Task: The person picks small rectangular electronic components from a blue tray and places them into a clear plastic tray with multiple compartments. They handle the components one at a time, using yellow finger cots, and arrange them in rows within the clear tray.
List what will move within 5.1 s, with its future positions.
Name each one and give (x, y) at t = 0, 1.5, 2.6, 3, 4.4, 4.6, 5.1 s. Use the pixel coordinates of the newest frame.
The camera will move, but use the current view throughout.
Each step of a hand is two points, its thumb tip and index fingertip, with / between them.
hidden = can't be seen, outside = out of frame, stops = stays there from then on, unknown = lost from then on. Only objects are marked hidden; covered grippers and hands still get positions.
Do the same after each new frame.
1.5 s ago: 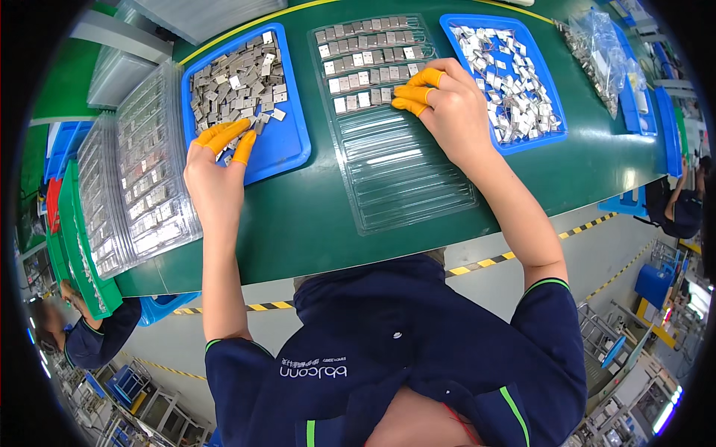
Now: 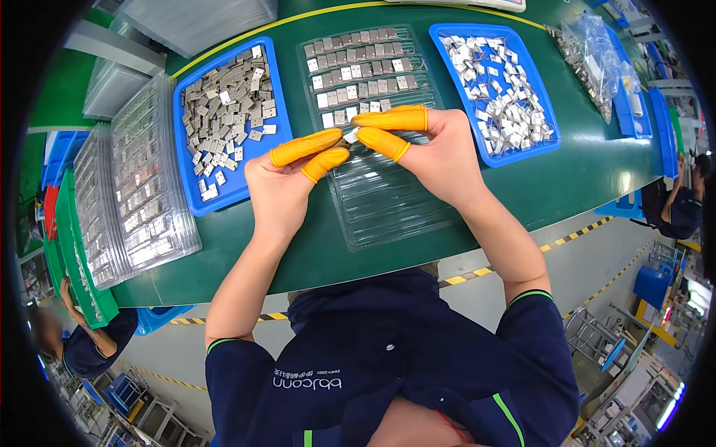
metal connector shell: (341, 141) (395, 105) stops
metal connector shell: hidden hidden hidden (277, 108) (333, 130) (337, 137) (365, 176)
left hand: (335, 156)/(331, 133) (242, 127)/(229, 112) (262, 117)/(253, 99) (276, 120)/(267, 105) (324, 149)/(316, 126) (332, 155)/(324, 133) (351, 186)/(349, 162)
right hand: (370, 138)/(363, 120) (416, 106)/(420, 98) (495, 93)/(498, 81) (513, 86)/(513, 70) (364, 136)/(360, 122) (368, 138)/(363, 124) (374, 185)/(363, 162)

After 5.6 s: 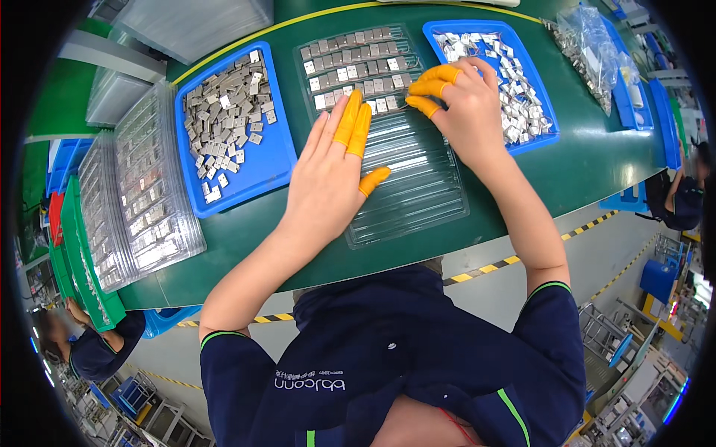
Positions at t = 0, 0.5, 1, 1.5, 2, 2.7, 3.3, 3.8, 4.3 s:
metal connector shell: hidden hidden hidden hidden hidden hidden hidden (308, 137) (349, 148)
white wired plastic insert: hidden hidden hidden hidden hidden hidden hidden (450, 57) (362, 139)
left hand: (381, 169)/(366, 111) (387, 177)/(367, 120) (385, 174)/(373, 122) (385, 171)/(372, 122) (345, 138)/(340, 93) (255, 148)/(239, 134) (246, 146)/(242, 132) (294, 138)/(300, 126) (341, 157)/(340, 139)
right hand: (421, 99)/(424, 90) (420, 108)/(413, 101) (421, 111)/(406, 101) (410, 114)/(397, 102) (468, 73)/(457, 56) (489, 82)/(489, 68) (483, 64)/(491, 58) (461, 64)/(448, 45) (375, 140)/(373, 120)

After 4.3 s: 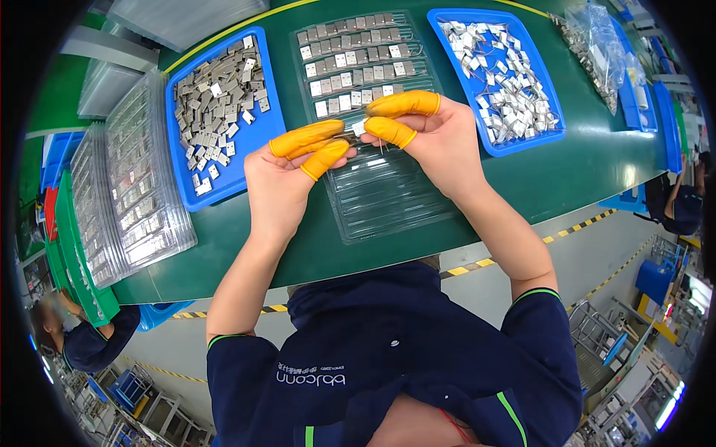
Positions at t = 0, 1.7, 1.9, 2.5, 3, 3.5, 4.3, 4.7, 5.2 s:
metal connector shell: (347, 136) (410, 88) stops
metal connector shell: hidden hidden hidden hidden (357, 114) (364, 130) (362, 126) (363, 128) (381, 166)
white wired plastic insert: hidden hidden hidden hidden (375, 106) (376, 122) (380, 125) (379, 126) (394, 167)
left hand: (337, 146)/(337, 127) (238, 113)/(230, 91) (251, 125)/(237, 108) (227, 121)/(220, 112) (336, 107)/(343, 95) (362, 140)/(356, 109) (356, 133)/(352, 108) (357, 138)/(353, 120) (370, 173)/(371, 154)
right hand: (374, 128)/(373, 107) (482, 58)/(486, 42) (476, 72)/(481, 51) (501, 54)/(502, 44) (393, 108)/(393, 94) (394, 128)/(390, 113) (396, 128)/(392, 117) (394, 132)/(392, 119) (398, 173)/(380, 152)

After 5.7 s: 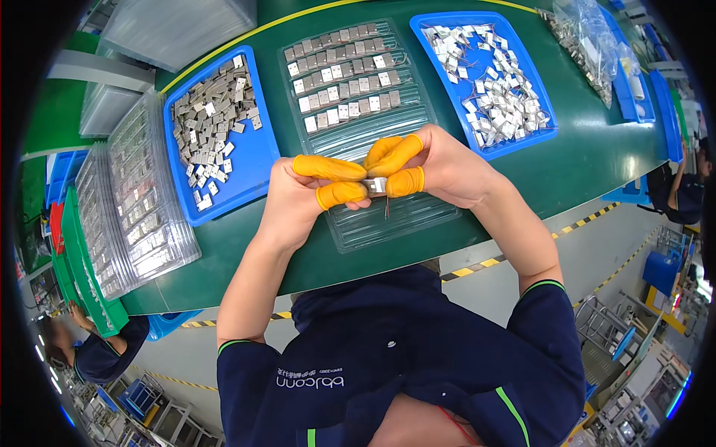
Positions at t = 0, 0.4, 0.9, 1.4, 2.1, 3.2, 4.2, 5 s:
metal connector shell: (373, 186) (358, 148) (355, 139) (396, 194) (387, 105) hidden (401, 96) (401, 96)
left hand: (355, 190)/(359, 170) (350, 158)/(350, 135) (350, 152)/(348, 129) (382, 205)/(390, 178) (373, 111)/(378, 99) (396, 142)/(397, 102) (428, 220)/(440, 169) (221, 146)/(208, 130)
right hand: (383, 191)/(369, 174) (378, 159)/(371, 143) (378, 149)/(379, 119) (403, 214)/(393, 202) (422, 119)/(417, 101) (425, 102)/(425, 93) (465, 72)/(465, 60) (499, 83)/(510, 72)

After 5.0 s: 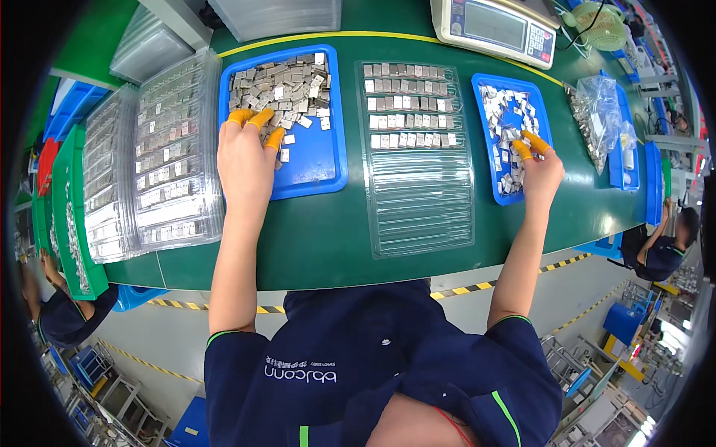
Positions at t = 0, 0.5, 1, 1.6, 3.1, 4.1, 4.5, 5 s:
metal connector shell: hidden hidden (289, 143) (326, 194) (366, 236) (377, 160) stops
white wired plastic insert: hidden hidden (533, 144) (333, 190) (376, 237) hidden hidden hidden
left hand: (274, 132)/(264, 112) (275, 131)/(272, 116) (285, 163)/(275, 144) (323, 212)/(315, 190) (353, 240)/(353, 224) (270, 171)/(262, 156) (274, 173)/(271, 152) (291, 166)/(281, 153)
right hand: (520, 143)/(530, 136) (529, 139)/(535, 133) (527, 152)/(534, 144) (340, 196)/(342, 180) (376, 240)/(369, 225) (387, 173)/(394, 163) (498, 149)/(502, 139) (507, 161)/(518, 150)

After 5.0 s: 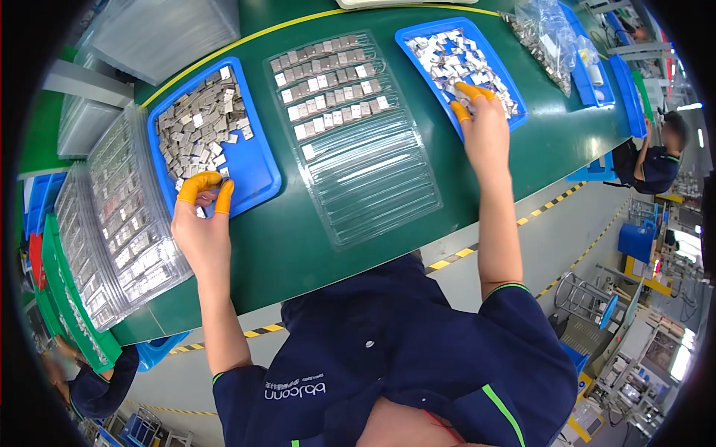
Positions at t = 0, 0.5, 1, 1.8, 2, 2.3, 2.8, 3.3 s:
metal connector shell: hidden hidden hidden (333, 174) (337, 176) (346, 192) (329, 196) (309, 181)
white wired plastic insert: hidden hidden hidden (345, 165) (349, 170) (359, 192) (338, 196) hidden
left hand: (231, 186)/(216, 177) (356, 231)/(357, 216) (360, 229)/(363, 217) (326, 184)/(318, 166) (329, 188)/(321, 169) (335, 203)/(331, 184) (322, 204)/(318, 185) (302, 192)/(298, 177)
right hand: (458, 107)/(467, 93) (455, 102)/(456, 90) (448, 92)/(445, 76) (362, 171)/(356, 156) (360, 180)/(355, 165) (364, 196)/(355, 183) (343, 201)/(336, 186) (322, 185)/(313, 174)

